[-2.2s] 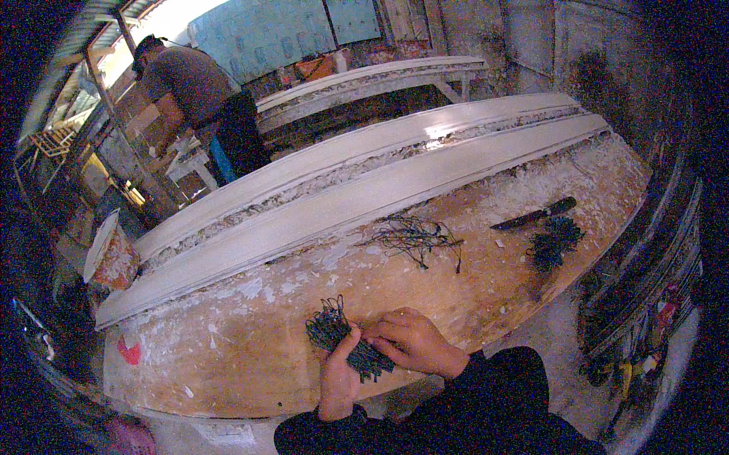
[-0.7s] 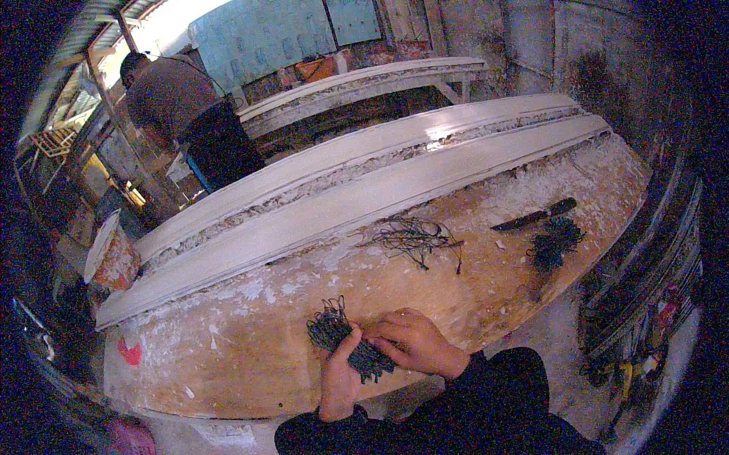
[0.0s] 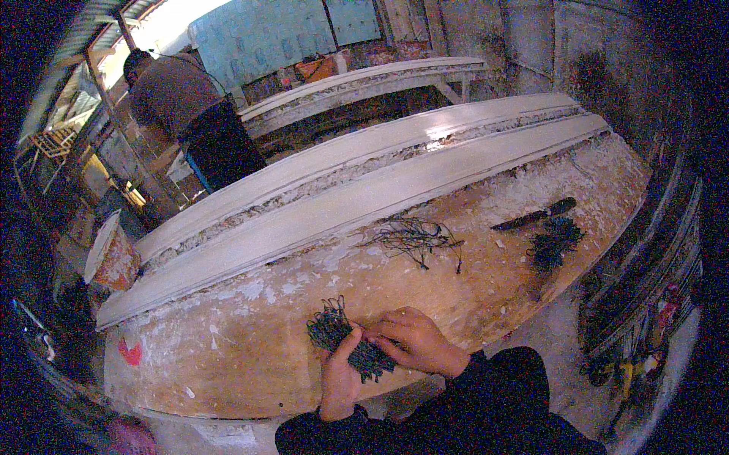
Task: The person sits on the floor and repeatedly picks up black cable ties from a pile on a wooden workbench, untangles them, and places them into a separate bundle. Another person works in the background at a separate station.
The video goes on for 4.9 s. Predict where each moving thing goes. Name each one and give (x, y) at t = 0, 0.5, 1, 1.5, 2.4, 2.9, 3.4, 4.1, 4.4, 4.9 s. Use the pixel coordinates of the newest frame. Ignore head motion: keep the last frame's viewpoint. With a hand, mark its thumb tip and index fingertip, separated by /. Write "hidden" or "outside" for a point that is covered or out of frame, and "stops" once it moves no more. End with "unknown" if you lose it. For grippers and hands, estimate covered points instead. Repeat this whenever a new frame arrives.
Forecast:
right hand: (375, 342)/(369, 335) (374, 344)/(369, 336) (373, 343)/(370, 336) (374, 343)/(369, 336) (373, 344)/(370, 337) (374, 344)/(368, 336) (373, 344)/(369, 337) (373, 345)/(367, 336) (378, 344)/(370, 338) (390, 343)/(390, 337)

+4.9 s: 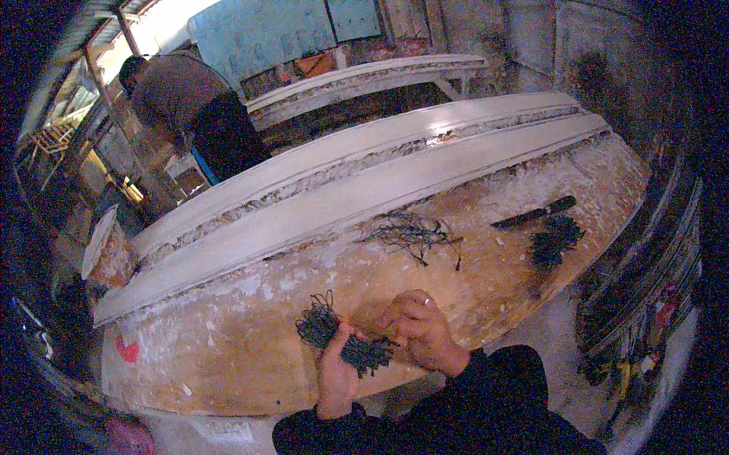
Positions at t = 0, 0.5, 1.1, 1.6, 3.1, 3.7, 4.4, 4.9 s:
bundle of black cable ties: (343, 340) (334, 344) (343, 345) (343, 343) (358, 334) (365, 335) (372, 332) (377, 330)
left hand: (344, 326)/(342, 322) (336, 330)/(332, 323) (356, 337)/(347, 328) (355, 330)/(340, 321) (341, 327)/(344, 311) (351, 329)/(340, 328) (363, 329)/(352, 315) (364, 330)/(362, 311)
right hand: (389, 341)/(389, 335) (373, 339)/(369, 331) (382, 324)/(380, 321) (374, 339)/(370, 336) (370, 366)/(353, 359) (372, 361)/(354, 356) (380, 333)/(370, 320) (383, 330)/(377, 320)

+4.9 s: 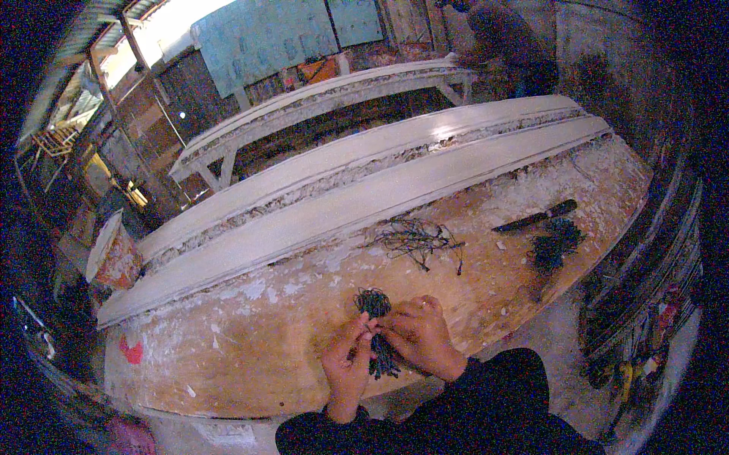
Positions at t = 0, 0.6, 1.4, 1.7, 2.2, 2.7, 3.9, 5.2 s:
bundle of black cable ties: (377, 332) (380, 334) (382, 335) (382, 335) (394, 338) (516, 246) hidden hidden
left hand: (366, 334)/(364, 315) (375, 338)/(372, 325) (365, 333)/(356, 319) (362, 337)/(357, 331) (357, 350)/(353, 356) (249, 446)/outside unknown
right hand: (385, 334)/(379, 324) (387, 336)/(383, 328) (378, 341)/(375, 328) (380, 344)/(381, 332) (376, 350)/(376, 339) (496, 249)/(502, 239) (414, 316)/(415, 303) (431, 282)/(432, 266)

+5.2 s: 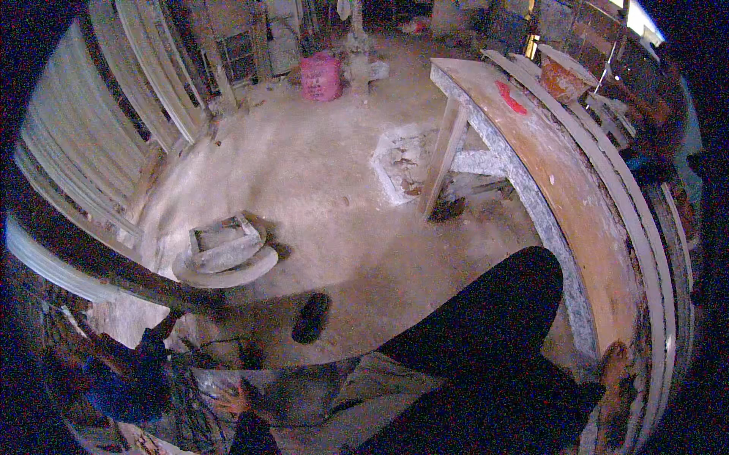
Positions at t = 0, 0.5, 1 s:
left hand: (247, 375)/(227, 367) (229, 360)/(213, 356) (233, 295)/(223, 287)
right hand: (617, 347)/(618, 346) (619, 344)/(620, 345) (632, 346)/(642, 341)

